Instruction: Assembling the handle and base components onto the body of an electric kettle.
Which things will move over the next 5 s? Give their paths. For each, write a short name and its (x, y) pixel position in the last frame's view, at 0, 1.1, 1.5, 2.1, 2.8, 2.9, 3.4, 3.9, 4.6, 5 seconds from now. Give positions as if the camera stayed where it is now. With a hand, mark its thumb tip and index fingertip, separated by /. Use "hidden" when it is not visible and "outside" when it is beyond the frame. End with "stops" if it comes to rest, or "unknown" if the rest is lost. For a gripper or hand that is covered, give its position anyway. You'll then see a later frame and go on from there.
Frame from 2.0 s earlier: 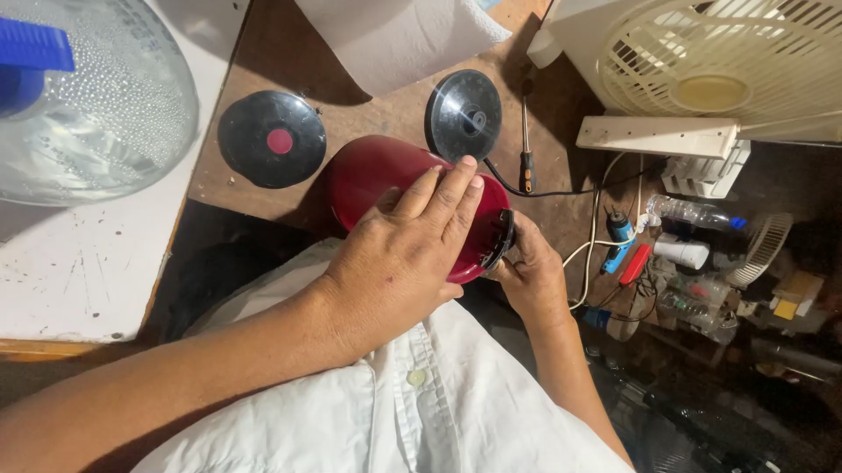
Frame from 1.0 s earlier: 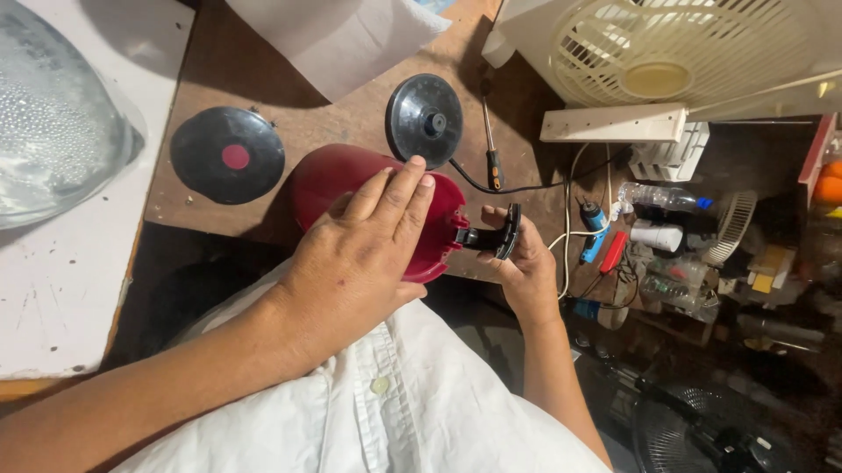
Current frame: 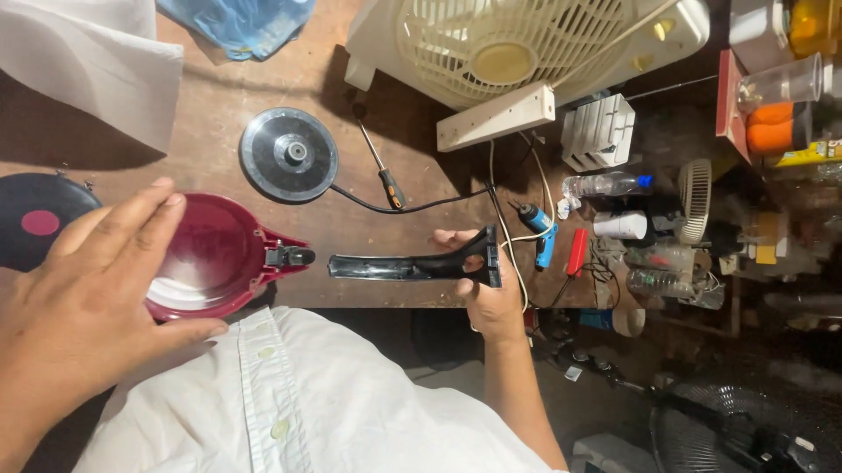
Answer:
black curved kettle handle: (424, 267) (396, 263) (389, 262) (387, 263) (414, 278) (410, 281) (412, 288) (409, 294) (391, 311) (389, 322)
round black kettle lid with red button: (37, 221) (37, 221) (42, 217) (154, 285) (350, 292) (352, 294) (357, 308) (354, 312) (340, 324) (336, 333)
left hand: (218, 337)/(174, 192) (85, 291)/(13, 213) (95, 256)/(12, 171) (212, 367)/(142, 205) (345, 354)/(364, 282) (348, 358)/(370, 283) (345, 363)/(380, 282) (349, 375)/(361, 311) (338, 389)/(352, 323) (335, 397)/(346, 331)
right hand: (464, 289)/(454, 236) (409, 283)/(411, 234) (399, 286)/(399, 234) (403, 289)/(408, 233) (405, 301)/(403, 252) (401, 305)/(401, 254) (394, 317)/(393, 268) (390, 333)/(389, 270) (378, 320)/(379, 292) (379, 331)/(372, 300)

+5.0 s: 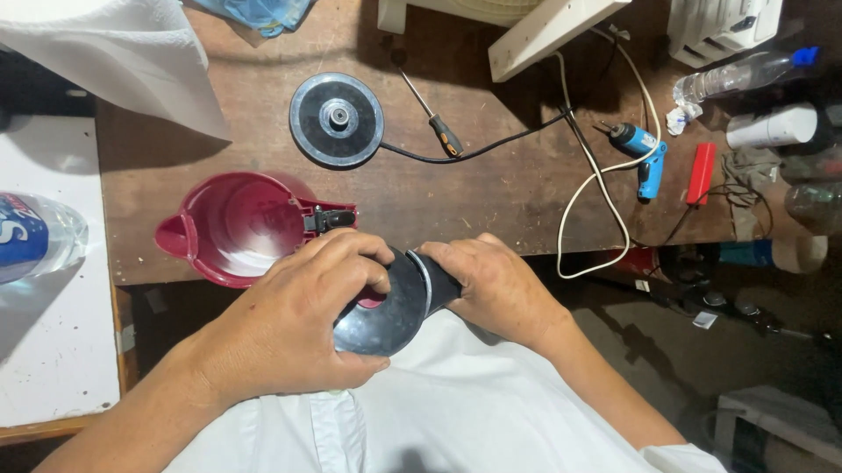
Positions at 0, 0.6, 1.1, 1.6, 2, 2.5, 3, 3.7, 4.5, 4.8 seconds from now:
left hand: (378, 361)/(379, 297) (383, 367)/(381, 306) (385, 371)/(386, 314) (386, 371)/(383, 316) (386, 368)/(388, 311) (384, 365)/(379, 305) (385, 359)/(380, 305) (386, 370)/(376, 312) (386, 366)/(372, 320) (383, 369)/(372, 320)

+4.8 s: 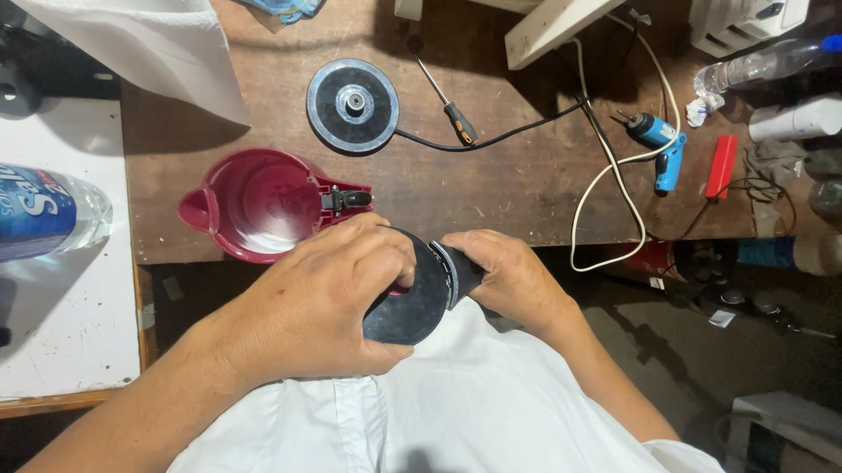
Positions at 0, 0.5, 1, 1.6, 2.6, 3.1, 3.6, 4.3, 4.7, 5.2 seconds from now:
black curved kettle handle: (462, 272) (471, 266) (527, 293) (541, 303) (534, 302) (529, 302) (522, 317) (519, 331) stops
round black kettle lid with red button: (397, 285) (399, 278) (396, 249) (362, 273) (351, 265) (347, 260) (351, 264) (354, 272) stops
left hand: (402, 341)/(394, 291) (406, 337)/(397, 286) (413, 273)/(431, 236) (366, 201)/(388, 276) (364, 253)/(361, 215) (360, 245)/(357, 209) (367, 248)/(359, 211) (372, 257)/(363, 222) stops
right hand: (447, 280)/(437, 254) (456, 270)/(441, 242) (482, 303)/(418, 219) (451, 253)/(480, 315) (466, 241)/(455, 288) (460, 243)/(439, 286) (455, 259)/(426, 295) (457, 277)/(429, 306) (461, 280)/(430, 309) (459, 280)/(423, 308)

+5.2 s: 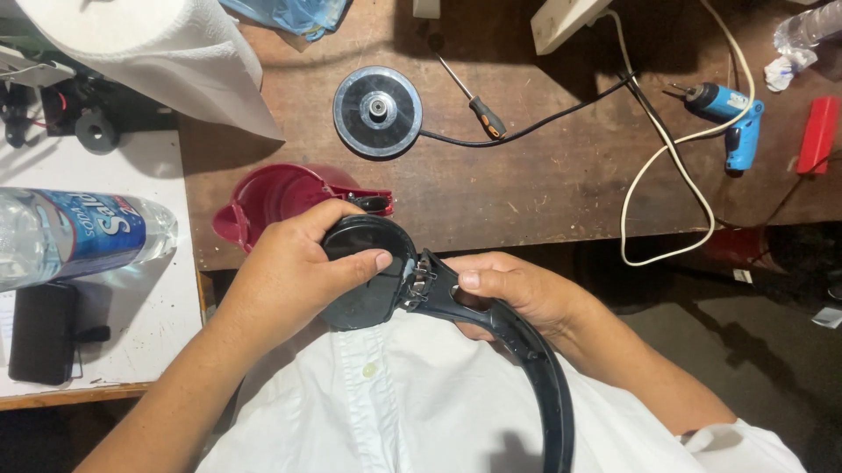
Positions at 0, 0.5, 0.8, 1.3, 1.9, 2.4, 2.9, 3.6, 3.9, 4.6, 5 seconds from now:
black curved kettle handle: (521, 339) (525, 334) (529, 335) (520, 316) (518, 314) (516, 311) (514, 314) (528, 326) (521, 322) (519, 313) (523, 323)
left hand: (384, 262)/(377, 228) (379, 247)/(373, 221) (379, 252)/(374, 220) (375, 243)/(372, 221) (373, 244)/(370, 222) (366, 244)/(360, 220) (376, 247)/(369, 222) (380, 248)/(371, 224) (383, 242)/(372, 219) (383, 234)/(374, 218) (383, 241)/(372, 217)
right hand: (455, 282)/(426, 310) (452, 278)/(426, 302) (456, 280)/(424, 305) (452, 268)/(433, 300) (451, 267)/(442, 301) (451, 266)/(433, 294) (452, 268)/(421, 289) (452, 261)/(449, 301) (451, 267)/(431, 295) (453, 262)/(436, 295) (453, 265)/(422, 288)

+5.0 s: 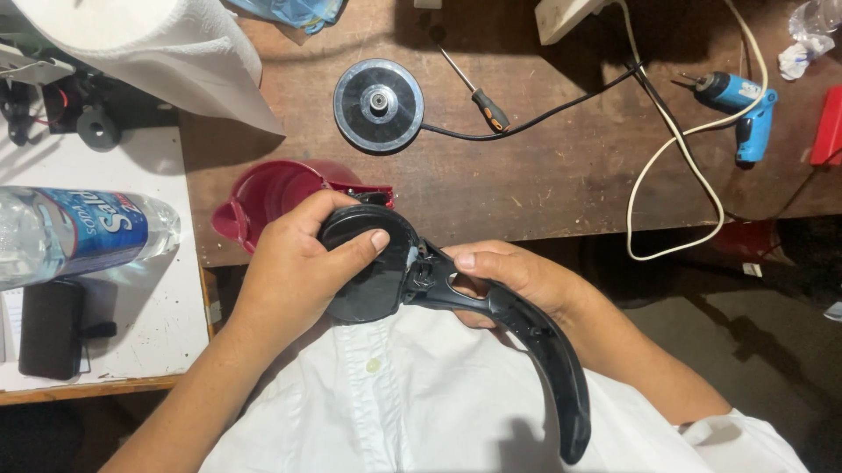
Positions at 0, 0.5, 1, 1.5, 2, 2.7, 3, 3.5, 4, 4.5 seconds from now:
left hand: (382, 238)/(371, 214) (375, 247)/(359, 218) (374, 252)/(360, 219) (378, 246)/(364, 217) (379, 242)/(363, 219) (387, 240)/(372, 221) (390, 240)/(375, 217) (383, 241)/(370, 214) (371, 239)/(371, 195) (374, 243)/(366, 196)
right hand: (454, 262)/(423, 285) (456, 260)/(399, 262) (455, 255)/(402, 260) (455, 257)/(399, 263) (450, 255)/(399, 262) (450, 267)/(429, 290) (431, 266)/(434, 291) (419, 272)/(430, 297) (414, 268)/(424, 288) (421, 276)/(424, 277)

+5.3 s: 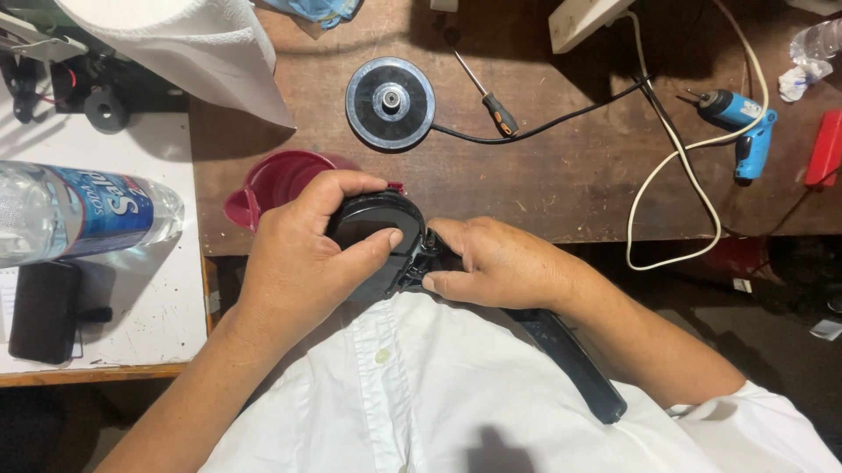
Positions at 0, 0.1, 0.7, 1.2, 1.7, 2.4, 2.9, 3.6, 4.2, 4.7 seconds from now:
black curved kettle handle: (542, 325) (542, 325) (545, 330) (540, 326) (539, 329) (537, 331) (537, 329) (530, 317) (483, 253) (393, 199)
round black kettle lid with red button: (374, 244) (373, 245) (372, 247) (372, 251) (372, 252) (369, 247) (371, 242) (372, 224) (364, 220) (313, 173)
left hand: (390, 237)/(384, 190) (390, 236)/(384, 189) (384, 238)/(383, 195) (385, 242)/(382, 196) (386, 243)/(382, 195) (384, 236)/(373, 187) (387, 228)/(377, 180) (382, 210)/(335, 180) (385, 260)/(344, 148) (328, 251)/(273, 94)
right hand: (430, 283)/(441, 265) (427, 282)/(439, 268) (422, 289)/(431, 271) (425, 298)/(428, 272) (424, 298)/(416, 268) (419, 289)/(427, 271) (428, 279)/(422, 271) (433, 261)/(448, 257) (457, 264)/(426, 239) (391, 228)/(379, 162)

